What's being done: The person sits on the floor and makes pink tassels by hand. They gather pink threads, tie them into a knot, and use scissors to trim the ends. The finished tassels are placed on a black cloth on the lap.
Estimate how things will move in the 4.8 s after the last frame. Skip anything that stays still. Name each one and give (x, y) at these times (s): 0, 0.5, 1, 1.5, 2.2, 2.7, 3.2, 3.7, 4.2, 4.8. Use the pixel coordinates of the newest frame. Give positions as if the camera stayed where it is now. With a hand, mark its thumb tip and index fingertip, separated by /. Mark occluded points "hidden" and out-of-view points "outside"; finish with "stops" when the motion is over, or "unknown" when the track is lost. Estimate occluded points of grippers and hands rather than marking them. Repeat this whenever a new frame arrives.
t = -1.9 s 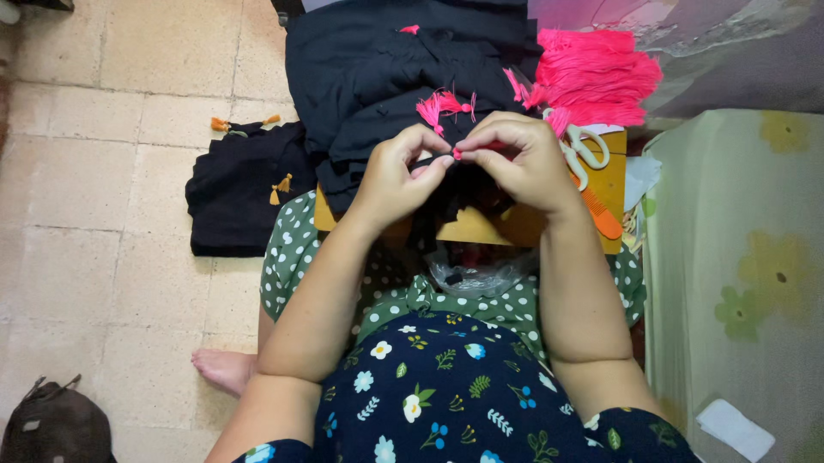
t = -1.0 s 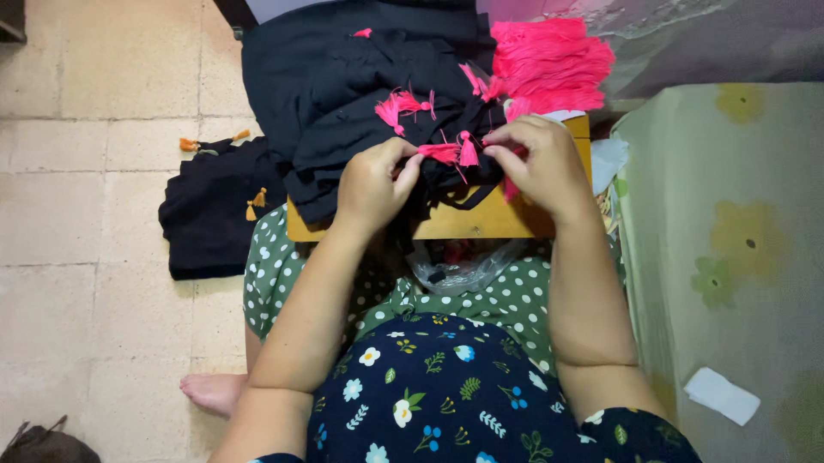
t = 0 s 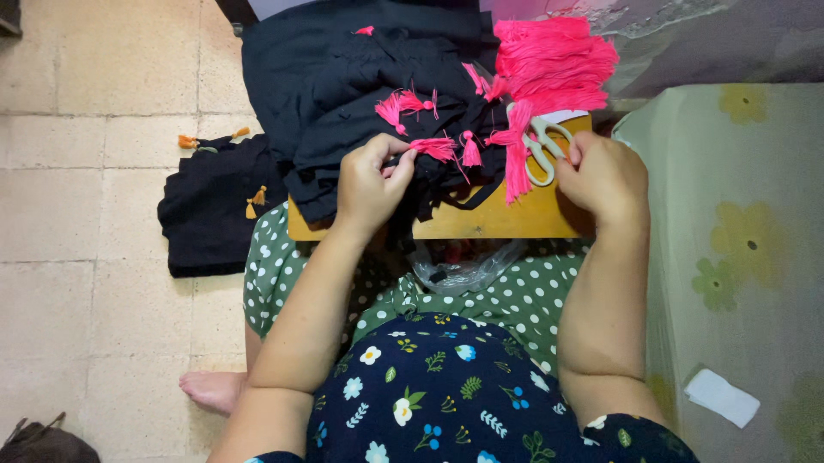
pink tassel: (434, 148) (426, 151) (419, 144) (411, 146) (416, 164) (421, 158) (428, 154) (438, 135) (425, 172) (419, 163)
orange comb: hidden (395, 159) (445, 129) (395, 152) (434, 87) stops
left hand: (411, 153)/(408, 147) (402, 167)/(399, 161) (401, 164)/(399, 156) (392, 166)/(391, 159) (406, 175)/(406, 165) (409, 161)/(412, 159) (411, 153)/(413, 158) (416, 139)/(426, 136) (422, 141)/(434, 148) (417, 149)/(426, 172)
right hand: (558, 165)/(581, 167) (426, 180)/(418, 171) (458, 137)/(456, 116) (423, 169)/(415, 157) (406, 169)/(391, 131) (430, 168)/(433, 166) (430, 161)/(434, 156) (442, 137)/(429, 162) (453, 135)/(430, 122) (426, 140)/(422, 139)

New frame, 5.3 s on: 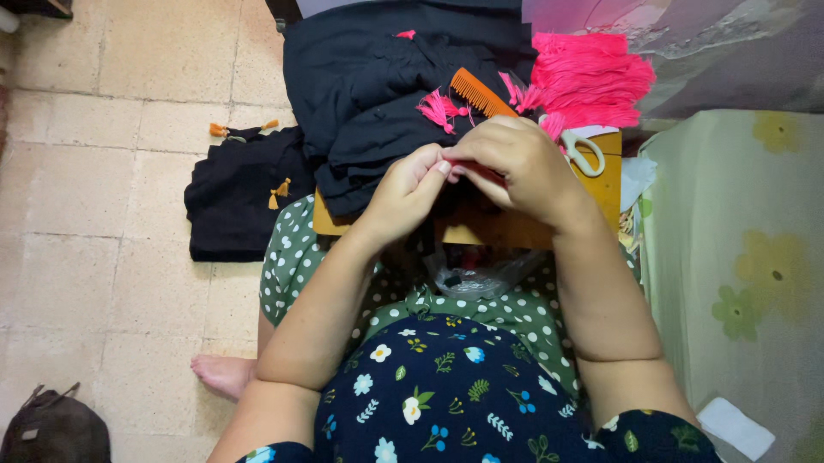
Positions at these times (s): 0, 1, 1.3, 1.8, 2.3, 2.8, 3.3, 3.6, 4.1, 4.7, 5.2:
pink tassel: (448, 161) (430, 159) (430, 154) (427, 147) (435, 162) (458, 170) (442, 157) (433, 147) (429, 153) (464, 165) (437, 158)
single pink thread: hidden (487, 166) (479, 166) (465, 166) hidden hidden hidden hidden hidden hidden hidden
left hand: (450, 161)/(457, 177) (432, 157)/(435, 167) (434, 151)/(445, 154) (432, 144)/(443, 153) (445, 157)/(449, 166) (450, 169)/(451, 179) (449, 150)/(450, 157) (433, 142)/(441, 152) (433, 150)/(439, 157) (457, 164)/(460, 177) (440, 156)/(451, 162)
right hand: (454, 163)/(446, 155) (501, 136)/(498, 134) (478, 153)/(486, 152) (492, 165)/(492, 154) (467, 151)/(473, 153) (456, 156)/(462, 156) (450, 159)/(446, 155) (438, 167)/(448, 150) (448, 168)/(443, 162) (446, 182)/(448, 180) (451, 167)/(459, 158)

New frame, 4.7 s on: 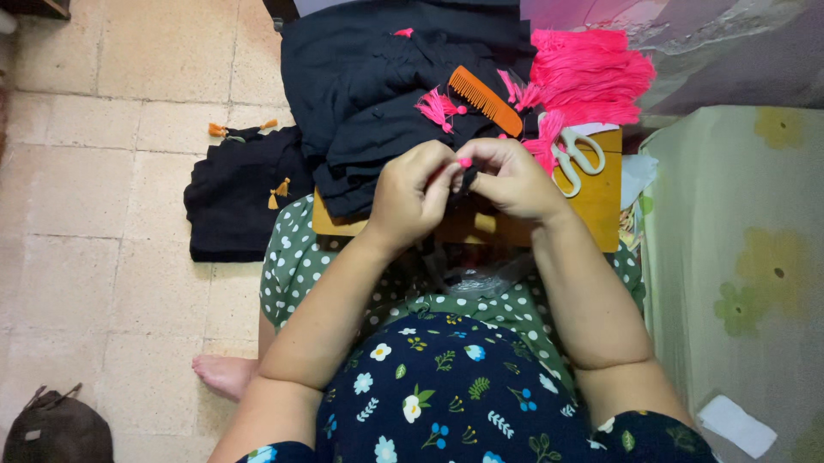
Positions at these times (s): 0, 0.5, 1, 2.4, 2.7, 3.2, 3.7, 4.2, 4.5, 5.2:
pink tassel: (463, 163) (437, 157) (438, 165) (450, 144) (448, 138) (443, 142) (427, 159) (439, 167) stops
left hand: (457, 163)/(459, 175) (440, 155)/(451, 160) (452, 161)/(453, 166) (421, 143)/(424, 123) (458, 150)/(437, 147) (439, 152)/(430, 155) (449, 154)/(450, 151) (451, 163)/(452, 160) stops
right hand: (446, 181)/(447, 179) (451, 165)/(459, 157) (477, 159)/(470, 163) (475, 134)/(473, 136) (466, 132)/(466, 136) (459, 138)/(461, 142) (460, 155)/(458, 155) (456, 159)/(455, 158) (451, 172)/(457, 170) (452, 167)/(452, 164)

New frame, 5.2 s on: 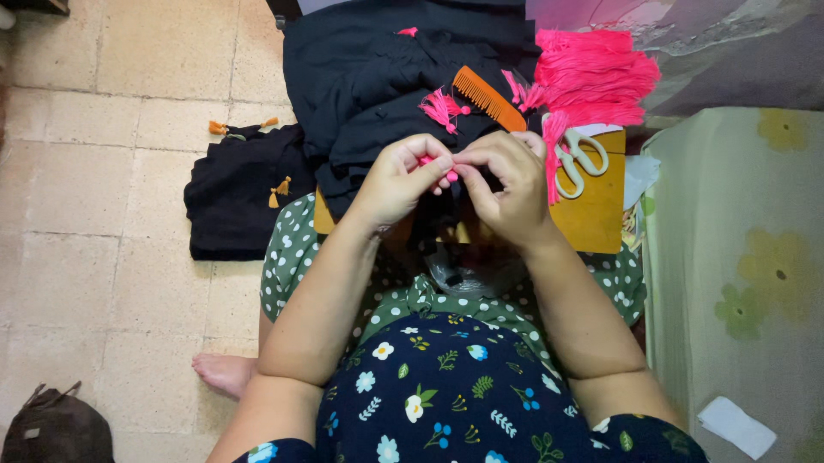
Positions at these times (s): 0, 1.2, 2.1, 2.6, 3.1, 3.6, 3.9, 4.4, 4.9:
pink tassel: (440, 168) (447, 140) (452, 170) (453, 174) (454, 169) (456, 135) (477, 159) (446, 140) (435, 133)
left hand: (452, 160)/(454, 164) (440, 148)/(444, 151) (450, 156)/(456, 160) (448, 162)/(453, 166) (448, 159)/(451, 161) (439, 162)/(430, 139) (450, 169)/(437, 149) (435, 167)/(437, 172) (426, 155)/(437, 158)
right hand: (455, 165)/(454, 162) (465, 152)/(468, 158) (455, 157)/(463, 160) (459, 157)/(457, 160) (460, 155)/(462, 159) (493, 136)/(482, 130) (458, 161)/(455, 164) (492, 99)/(486, 93) (471, 115)/(459, 110)

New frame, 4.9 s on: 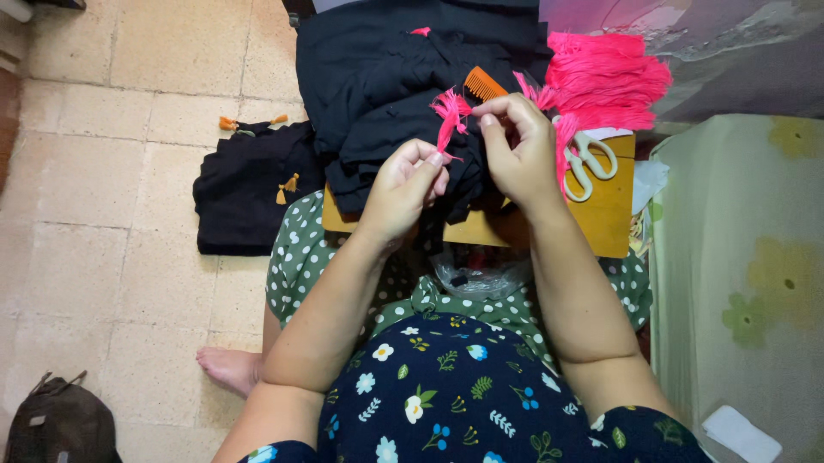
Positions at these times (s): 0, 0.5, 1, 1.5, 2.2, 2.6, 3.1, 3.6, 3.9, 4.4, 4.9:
pink tassel: (447, 134) (454, 125) (456, 130) (456, 127) (461, 148) (416, 113) (454, 124) (463, 149) (463, 165) (479, 191) (467, 175)
pink tassel: (445, 105) (445, 105) (445, 105) (445, 105) (445, 105) (446, 113) (479, 137) (488, 155) (484, 160) (493, 180) (476, 172)
left hand: (438, 155)/(448, 159) (449, 146)/(447, 132) (434, 123)/(446, 131) (459, 161)/(446, 132) (454, 161)/(448, 150) (413, 136)/(420, 149) (450, 145)/(456, 153) (459, 166)/(467, 182) (470, 186)/(474, 203) (475, 191)/(483, 210) (469, 190)/(474, 205)
right hand: (484, 116)/(472, 111) (460, 138)/(458, 135) (463, 138)/(461, 137) (470, 131)/(468, 132) (475, 119)/(474, 120) (451, 132)/(460, 118) (460, 154)/(470, 122) (468, 167)/(473, 133) (479, 161)/(485, 132) (473, 182)/(469, 178) (501, 189)/(498, 182)

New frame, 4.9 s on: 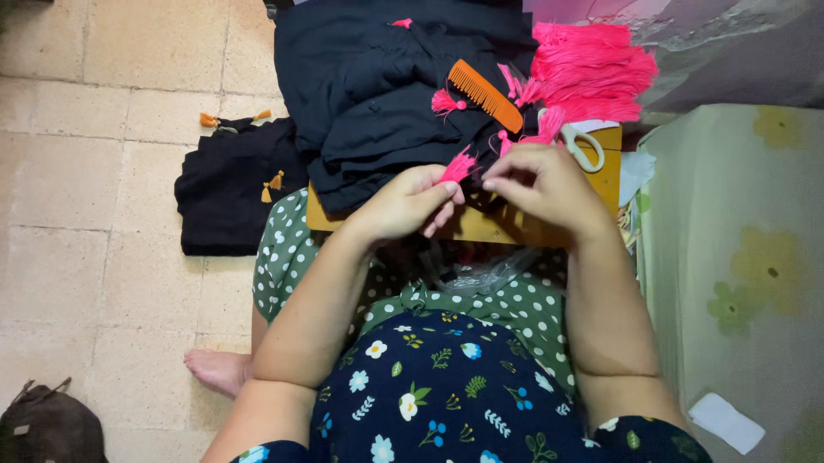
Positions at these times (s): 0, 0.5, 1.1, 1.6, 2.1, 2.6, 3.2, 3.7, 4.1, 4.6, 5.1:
pink tassel: (453, 170) (452, 169) (462, 180) (461, 181) (460, 181) (459, 182) (458, 181) (439, 183) (460, 194) (468, 197) (476, 207)
pink tassel: (462, 167) (461, 167) (472, 178) (470, 181) (470, 180) (468, 180) (468, 179) (447, 181) (469, 191) (476, 194) (484, 205)
white-handled scissors: (577, 144) (577, 144) (577, 144) (567, 146) (570, 112) (585, 67) (536, 108) (522, 201) (528, 230) (520, 229) (523, 237)
left hand: (456, 185)/(461, 201) (455, 181)/(463, 195) (464, 192)/(469, 206) (464, 194)/(467, 209) (463, 193)/(466, 208) (461, 193)/(465, 211) (461, 193)/(466, 209) (443, 192)/(454, 203) (463, 206)/(474, 215) (473, 208)/(473, 224) (481, 219)/(478, 243)
right hand: (488, 184)/(485, 177) (516, 142)/(519, 138) (485, 133)/(484, 105) (561, 175)/(582, 146) (580, 158)/(609, 113) (606, 99)/(628, 52) (573, 130)/(577, 83) (531, 237)/(527, 195) (534, 258)/(524, 226) (525, 255)/(514, 224) (531, 266)/(520, 235)

